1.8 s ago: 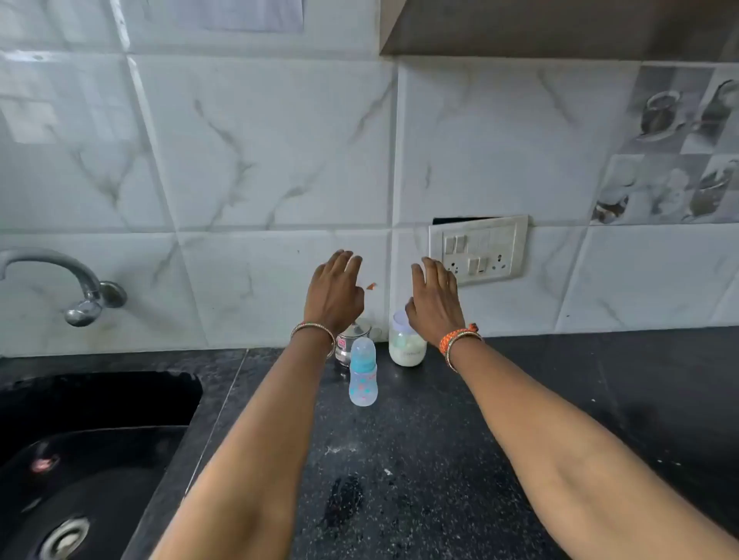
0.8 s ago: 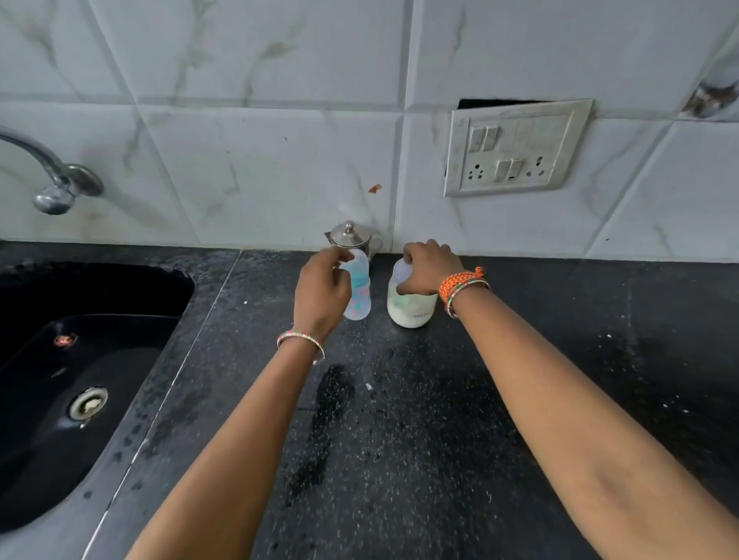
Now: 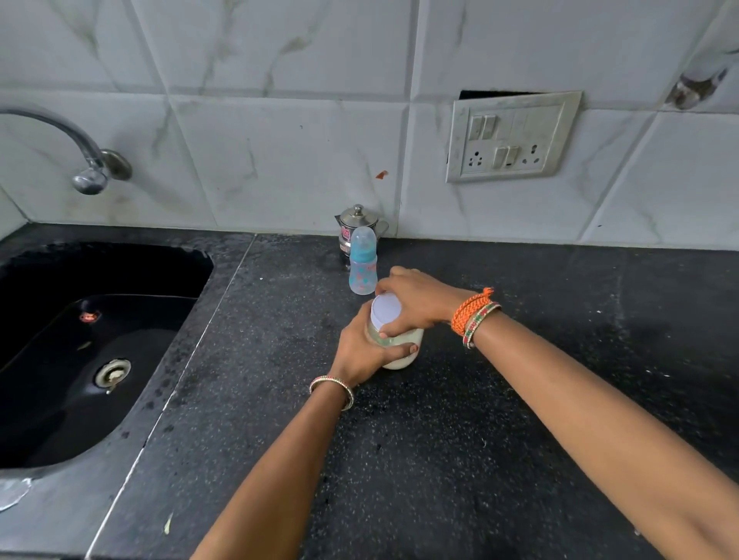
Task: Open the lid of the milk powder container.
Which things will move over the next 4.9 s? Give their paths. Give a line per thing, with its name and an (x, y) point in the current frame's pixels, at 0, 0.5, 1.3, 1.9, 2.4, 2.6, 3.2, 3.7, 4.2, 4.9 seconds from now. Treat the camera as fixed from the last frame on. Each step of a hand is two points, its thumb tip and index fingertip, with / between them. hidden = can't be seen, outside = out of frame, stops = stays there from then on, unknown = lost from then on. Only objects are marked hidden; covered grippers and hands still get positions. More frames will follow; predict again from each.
clear milk powder jar: (397, 345) (395, 346) (396, 345) (394, 357) (398, 362) (398, 358) (398, 358) (399, 355) (417, 342) (423, 316)
round lavender jar lid: (390, 309) (390, 309) (389, 309) (384, 313) (389, 328) (391, 328) (395, 338) (397, 328) (409, 307) (426, 368)
left hand: (415, 348)/(388, 301) (414, 353)/(388, 304) (407, 359)/(389, 303) (407, 357)/(388, 307) (405, 378)/(391, 319) (409, 378)/(388, 315) (405, 376)/(383, 318) (411, 377)/(383, 311) (419, 357)/(396, 298) (358, 341)/(364, 322)
right hand: (379, 333)/(376, 291) (369, 325)/(392, 298) (380, 327)/(402, 305) (363, 320)/(385, 297) (376, 347)/(372, 314) (403, 335)/(388, 316) (376, 344)/(388, 317) (384, 338)/(397, 274) (400, 336)/(404, 288) (385, 402)/(417, 376)

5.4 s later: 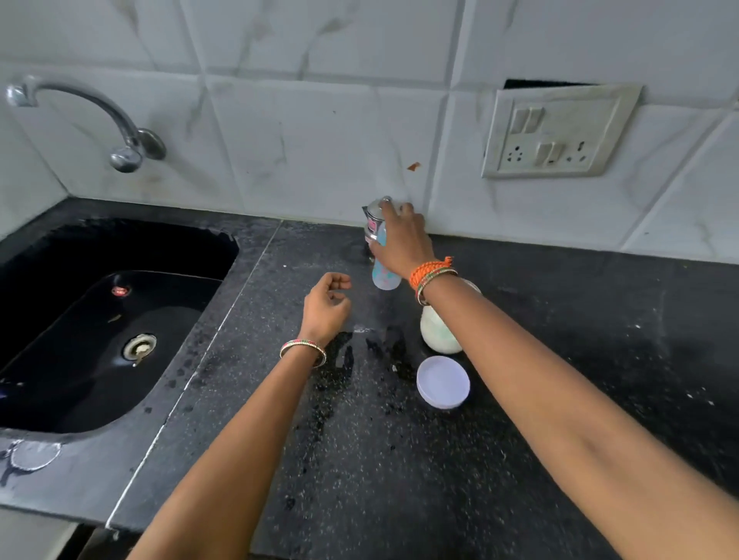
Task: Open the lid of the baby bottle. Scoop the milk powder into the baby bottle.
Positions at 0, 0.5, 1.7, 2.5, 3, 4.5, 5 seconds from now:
patterned baby bottle: (386, 272) (338, 339) (312, 341) (331, 319) (318, 363) (319, 334) (319, 334)
clear baby bottle cap: (383, 233) (341, 284) (372, 314) (376, 310) stops
teal bottle ring with nipple: (364, 280) (335, 309) (310, 302) (340, 290) (331, 304) hidden (377, 362)
left hand: (342, 299)/(349, 283) (357, 323)/(339, 302) (330, 332)/(322, 309) (338, 329)/(322, 304) (335, 379)/(346, 353) (416, 322)/(417, 298) (448, 321)/(437, 285)
right hand: (373, 244)/(381, 210) (325, 297)/(339, 276) (372, 321)/(374, 291) (312, 287)/(350, 301) (341, 328)/(307, 300) (466, 289)/(486, 297) (466, 291)/(473, 301)

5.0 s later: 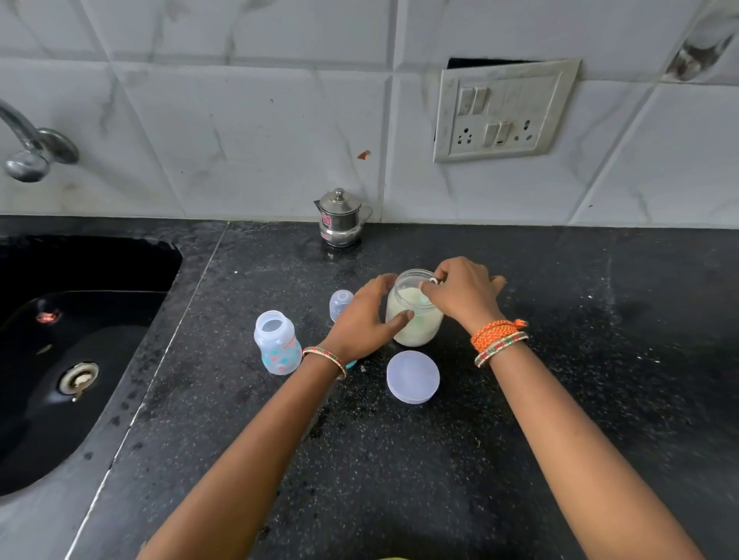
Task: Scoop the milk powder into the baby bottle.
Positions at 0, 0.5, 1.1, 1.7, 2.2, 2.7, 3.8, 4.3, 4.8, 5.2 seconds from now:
small mint green scoop: (428, 284) (419, 287) (417, 289) (434, 285) (428, 289) (431, 283) (279, 318) stops
left hand: (411, 314)/(396, 277) (417, 320)/(401, 279) (414, 323)/(395, 282) (412, 324)/(393, 281) (410, 323)/(392, 281) (410, 322)/(392, 281) (289, 356)/(261, 313) (289, 351)/(268, 322) stops
right hand: (426, 280)/(434, 290) (425, 270)/(432, 277) (427, 276)/(427, 290) (458, 277)/(462, 284) (451, 280)/(455, 287) (460, 280)/(456, 298) (284, 303)/(293, 311) (292, 318)/(288, 321) (285, 304)/(288, 308) (291, 306)/(290, 310)

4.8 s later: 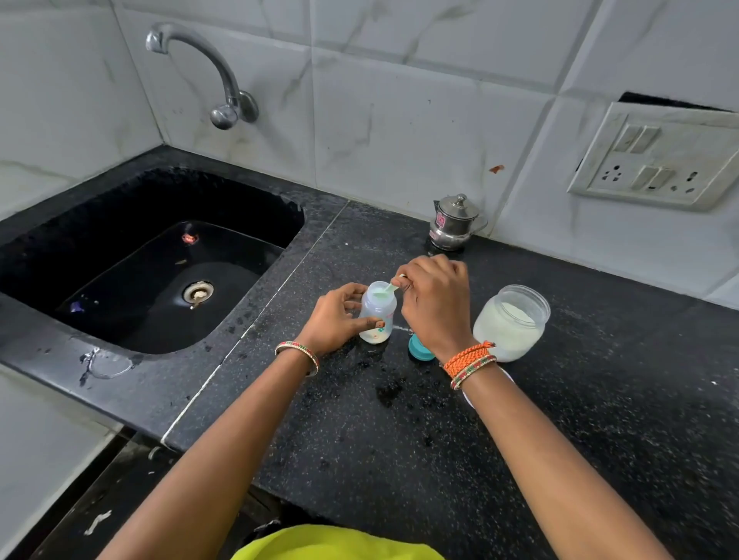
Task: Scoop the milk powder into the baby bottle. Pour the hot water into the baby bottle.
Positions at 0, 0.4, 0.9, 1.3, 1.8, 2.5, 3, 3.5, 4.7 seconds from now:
small mint green scoop: (387, 290) (389, 290) (411, 268) (548, 290) (514, 307) (505, 312) (505, 312) (505, 312) hidden
small lidded steel pot: (453, 223) (453, 223) (453, 223) (453, 223) (453, 223) (453, 223) (456, 222) (449, 230) (434, 281)
left hand: (382, 324)/(372, 293) (382, 323)/(372, 294) (375, 343)/(361, 291) (462, 286)/(465, 271) (459, 282)/(454, 288) (432, 190)/(437, 181) (423, 208)/(429, 203) (368, 244)/(378, 220) (393, 321)/(377, 267)
right hand: (402, 276)/(401, 281) (409, 279)/(404, 283) (444, 265)/(437, 267) (585, 295)/(594, 291) (528, 301)/(525, 303) (498, 219)/(503, 214) (467, 231)/(488, 228) (476, 225)/(500, 221) (446, 266)/(461, 255)

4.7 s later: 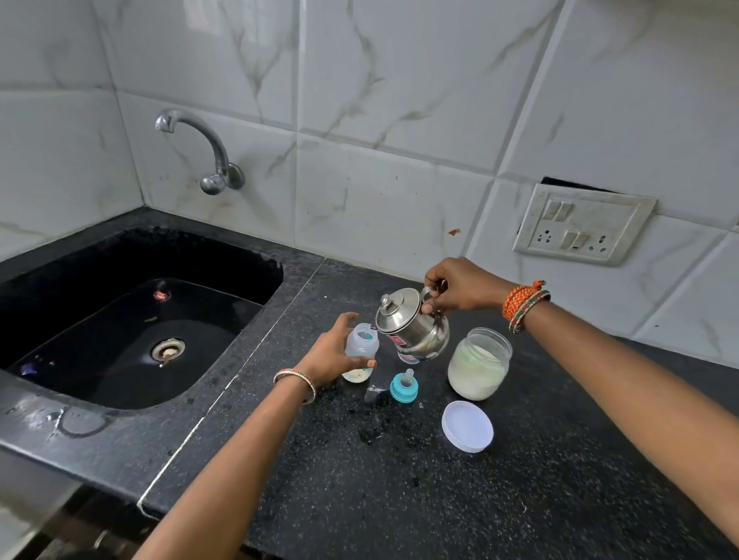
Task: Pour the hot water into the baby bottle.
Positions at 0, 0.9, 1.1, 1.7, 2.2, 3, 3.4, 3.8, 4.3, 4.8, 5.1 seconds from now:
small lidded steel pot: (413, 324) (420, 311) (420, 308) (425, 294) (423, 293) (411, 300) (415, 299) (410, 300) (411, 294) (406, 294) (404, 298)
left hand: (376, 365)/(359, 316) (376, 363)/(361, 315) (378, 361)/(361, 323) (373, 363)/(357, 327) (368, 363)/(355, 334) (363, 369)/(352, 342) stops
right hand: (422, 312)/(435, 301) (423, 297)/(436, 284) (421, 295)/(433, 281) (430, 280)/(441, 267) (425, 282)/(435, 268) (412, 289)/(421, 275) (414, 288)/(423, 276) (412, 287)/(419, 276) (411, 282)/(412, 273) (405, 274)/(397, 266) (401, 280)/(393, 270)

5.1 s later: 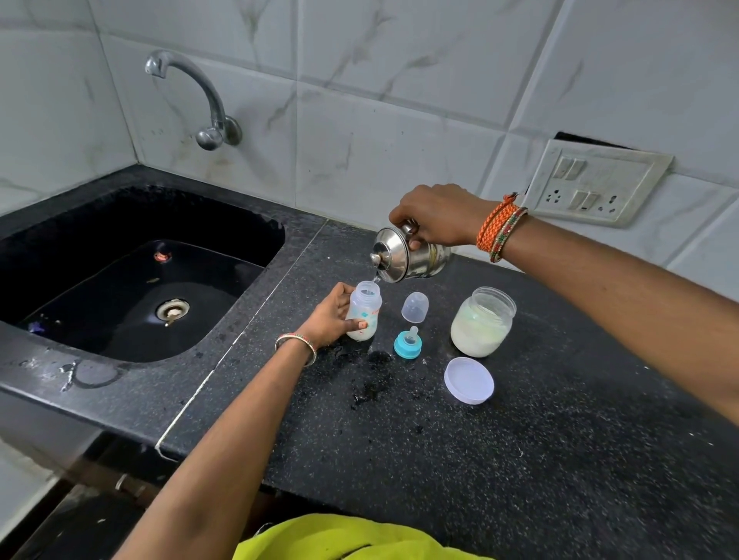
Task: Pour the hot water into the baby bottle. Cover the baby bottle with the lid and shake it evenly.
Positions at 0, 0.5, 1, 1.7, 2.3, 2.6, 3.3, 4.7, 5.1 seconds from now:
teal bottle ring with nipple: (408, 343) (408, 343) (408, 343) (408, 343) (408, 343) (408, 343) (382, 272) (380, 284) (384, 289)
small lidded steel pot: (411, 254) (407, 259) (411, 274) (442, 237) (434, 238) stops
left hand: (363, 328)/(357, 301) (363, 328)/(357, 301) (338, 319)/(333, 276) (400, 229)/(408, 219) (402, 232)/(410, 223) (370, 254)/(380, 242) (382, 317)/(376, 289) stops
right hand: (409, 235)/(400, 226) (407, 243)/(401, 237) (421, 263)/(433, 253) (461, 243)/(473, 238) (458, 230)/(460, 217) (417, 285)/(414, 284) (389, 279)/(374, 259) (387, 293)/(369, 274) (356, 268)/(397, 269)

